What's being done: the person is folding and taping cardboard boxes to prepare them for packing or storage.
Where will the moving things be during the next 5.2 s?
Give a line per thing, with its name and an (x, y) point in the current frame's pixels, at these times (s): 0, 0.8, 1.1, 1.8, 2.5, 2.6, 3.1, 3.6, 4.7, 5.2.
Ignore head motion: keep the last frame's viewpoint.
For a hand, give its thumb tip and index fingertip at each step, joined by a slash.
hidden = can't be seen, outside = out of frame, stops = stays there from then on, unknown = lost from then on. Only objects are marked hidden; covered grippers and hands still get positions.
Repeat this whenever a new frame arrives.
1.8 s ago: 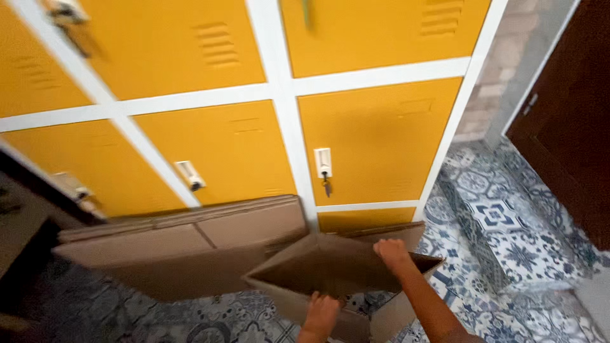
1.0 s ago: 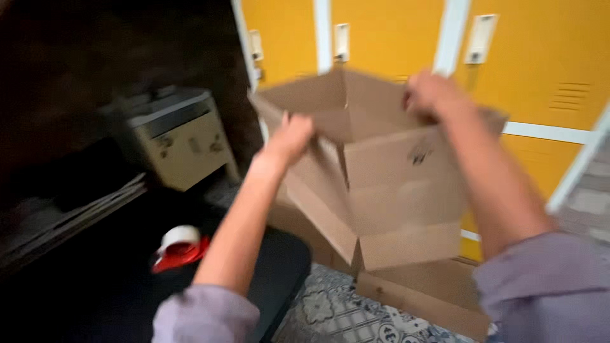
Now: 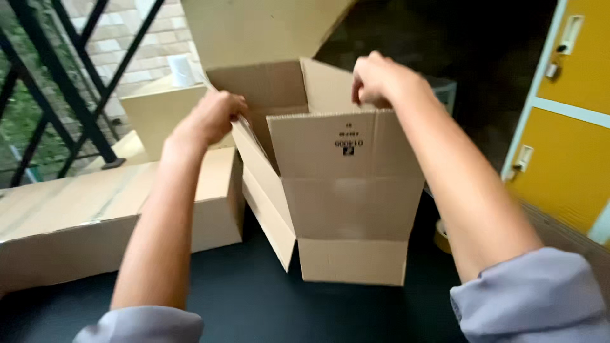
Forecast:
brown cardboard box: (324, 171) (327, 202) (324, 198) (288, 202) (321, 222) (320, 225) (312, 228) (316, 227) (322, 210) (316, 226)
left hand: (218, 118)/(250, 122) (235, 137)/(242, 149) (233, 140)/(244, 138) (206, 144)/(206, 131) (263, 176)/(260, 166) (263, 178)/(256, 166) (237, 194)/(230, 183) (228, 218)/(219, 202) (231, 218)/(217, 201) (226, 224)/(212, 215)
right hand: (366, 99)/(354, 105) (348, 124)/(356, 128) (368, 108)/(375, 112) (326, 137)/(341, 119) (365, 164)/(367, 142) (360, 165)/(365, 135) (369, 165)/(372, 144) (369, 158)/(370, 135) (357, 202)/(356, 171) (351, 216)/(347, 200)

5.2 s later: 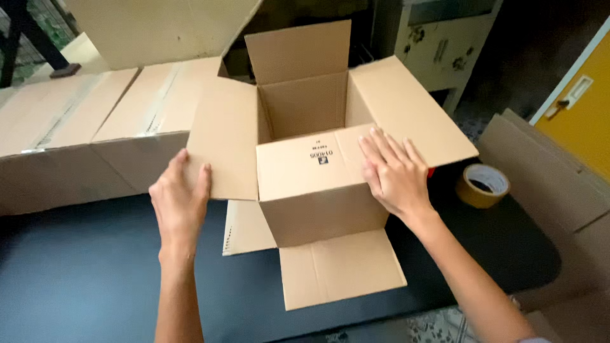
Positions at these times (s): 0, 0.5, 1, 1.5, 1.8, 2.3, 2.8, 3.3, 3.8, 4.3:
brown cardboard box: (317, 171) (322, 169) (314, 159) (318, 153) (315, 157) (317, 159) (317, 158) (323, 161) (322, 156) (324, 163)
left hand: (202, 164)/(184, 151) (265, 191)/(277, 172) (362, 194)/(341, 158) (363, 194)/(342, 160) (362, 192)/(341, 163) (362, 195)/(341, 166) (348, 199)/(338, 168) (260, 146)/(256, 124) (217, 125)/(231, 98) (312, 168)/(305, 146)
right hand: (363, 162)/(359, 140) (365, 167)/(362, 144) (366, 164)/(360, 146) (328, 66)/(317, 22) (334, 68)/(321, 28) (331, 110)/(322, 94) (333, 108)/(332, 91) (336, 114)/(334, 94) (339, 117)/(335, 95) (340, 118)/(335, 95)

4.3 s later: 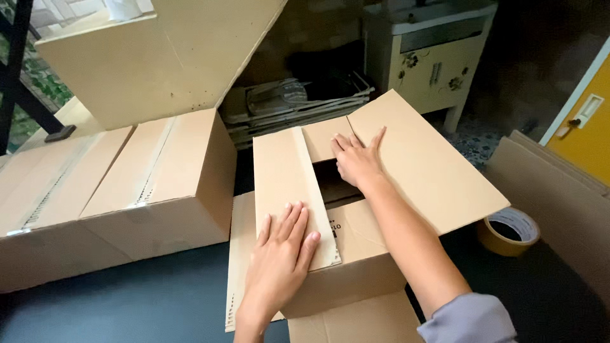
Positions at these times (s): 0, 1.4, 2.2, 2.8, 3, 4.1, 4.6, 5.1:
brown cardboard box: (329, 219) (330, 223) (358, 255) (366, 262) (347, 269) (330, 240) (335, 235) (328, 231)
left hand: (317, 237)/(306, 209) (297, 230)/(304, 214) (285, 298)/(316, 270) outside/(356, 290) outside/(354, 299) (263, 214)/(250, 200) (259, 221)/(250, 202) (316, 210)/(307, 184)
right hand: (341, 163)/(334, 139) (312, 184)/(314, 165) (349, 212)/(335, 192) (350, 203)/(351, 173) (327, 212)/(323, 183) (357, 234)/(362, 200) (362, 221)/(358, 189) (361, 209)/(355, 178)

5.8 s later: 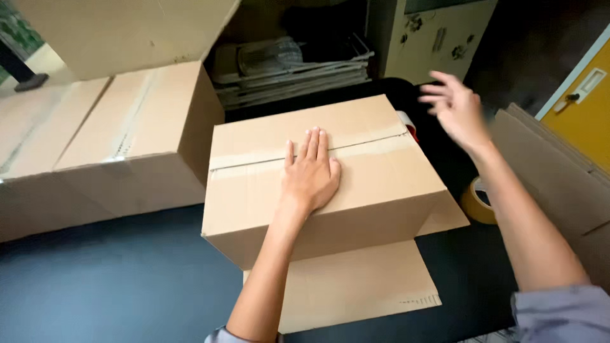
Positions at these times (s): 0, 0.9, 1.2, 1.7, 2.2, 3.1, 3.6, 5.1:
red tape dispenser with clear tape: (408, 126) (444, 64) (355, 116) (335, 131) (277, 119) (205, 159) (205, 158) (213, 156)
left hand: (334, 162)/(323, 136) (336, 158)/(325, 132) (337, 168)/(325, 141) (304, 137)/(298, 150) (247, 137)/(245, 137) (194, 167)/(197, 176) (214, 180)/(218, 189) (251, 187)/(195, 139)
right hand: (442, 107)/(431, 71) (480, 81)/(483, 50) (395, 117)/(390, 89) (374, 123)/(362, 78) (311, 98)/(289, 59) (244, 148)/(225, 111) (239, 155)/(220, 116) (241, 155)/(223, 114)

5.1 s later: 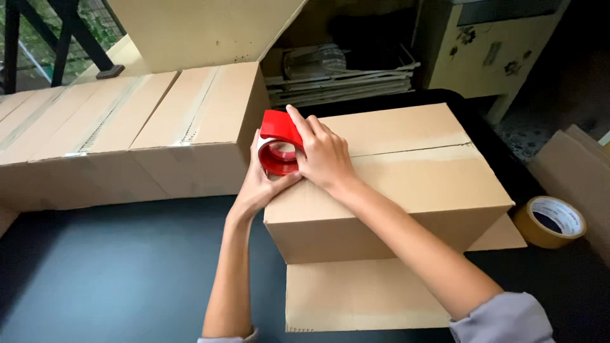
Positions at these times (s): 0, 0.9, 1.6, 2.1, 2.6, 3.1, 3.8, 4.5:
brown cardboard box: (381, 186) (394, 184) (388, 189) (357, 190) (356, 191) stops
red tape dispenser with clear tape: (280, 145) (527, 135) (486, 164) (476, 165) (484, 168) (484, 183) (482, 171) (477, 173)
left hand: (313, 177)/(263, 129) (304, 183)/(263, 134) (323, 140)/(296, 124) (448, 136)/(429, 123) (494, 136)/(454, 144) (508, 135)/(470, 126) (509, 115)/(471, 99) (469, 128)/(454, 136)
right hand: (299, 148)/(290, 108) (538, 137)/(542, 103) (481, 160)/(489, 152) (470, 161)/(483, 134) (485, 168)/(507, 148) (498, 185)/(495, 128) (480, 175)/(483, 153) (483, 185)/(474, 152)

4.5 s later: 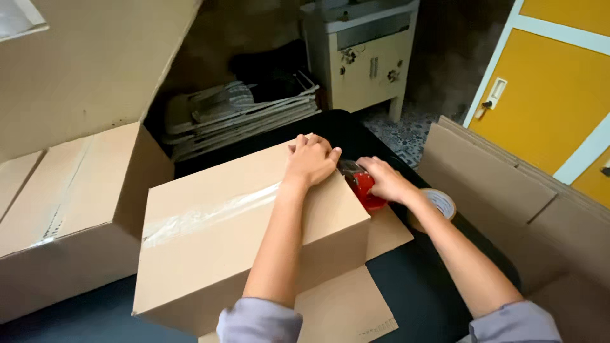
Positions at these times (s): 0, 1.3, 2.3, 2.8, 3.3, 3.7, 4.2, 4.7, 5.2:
red tape dispenser with clear tape: (362, 185) (362, 188) (365, 189) (372, 187) (377, 162) (427, 212) (461, 275) (445, 257) (444, 258)
left hand: (338, 151)/(332, 158) (357, 177)/(346, 171) (352, 179)/(352, 174) (350, 173)/(353, 171) (348, 171)/(349, 154) (353, 152)/(339, 140) (312, 150)/(302, 141) (302, 167)/(291, 156) (302, 170)/(291, 161)
right hand: (371, 194)/(356, 166) (371, 196)/(352, 175) (370, 195)/(352, 179) (377, 201)/(365, 177) (392, 165)/(386, 134) (436, 205)/(430, 189) (467, 264)/(465, 242) (448, 246)/(442, 234) (440, 251)/(434, 233)

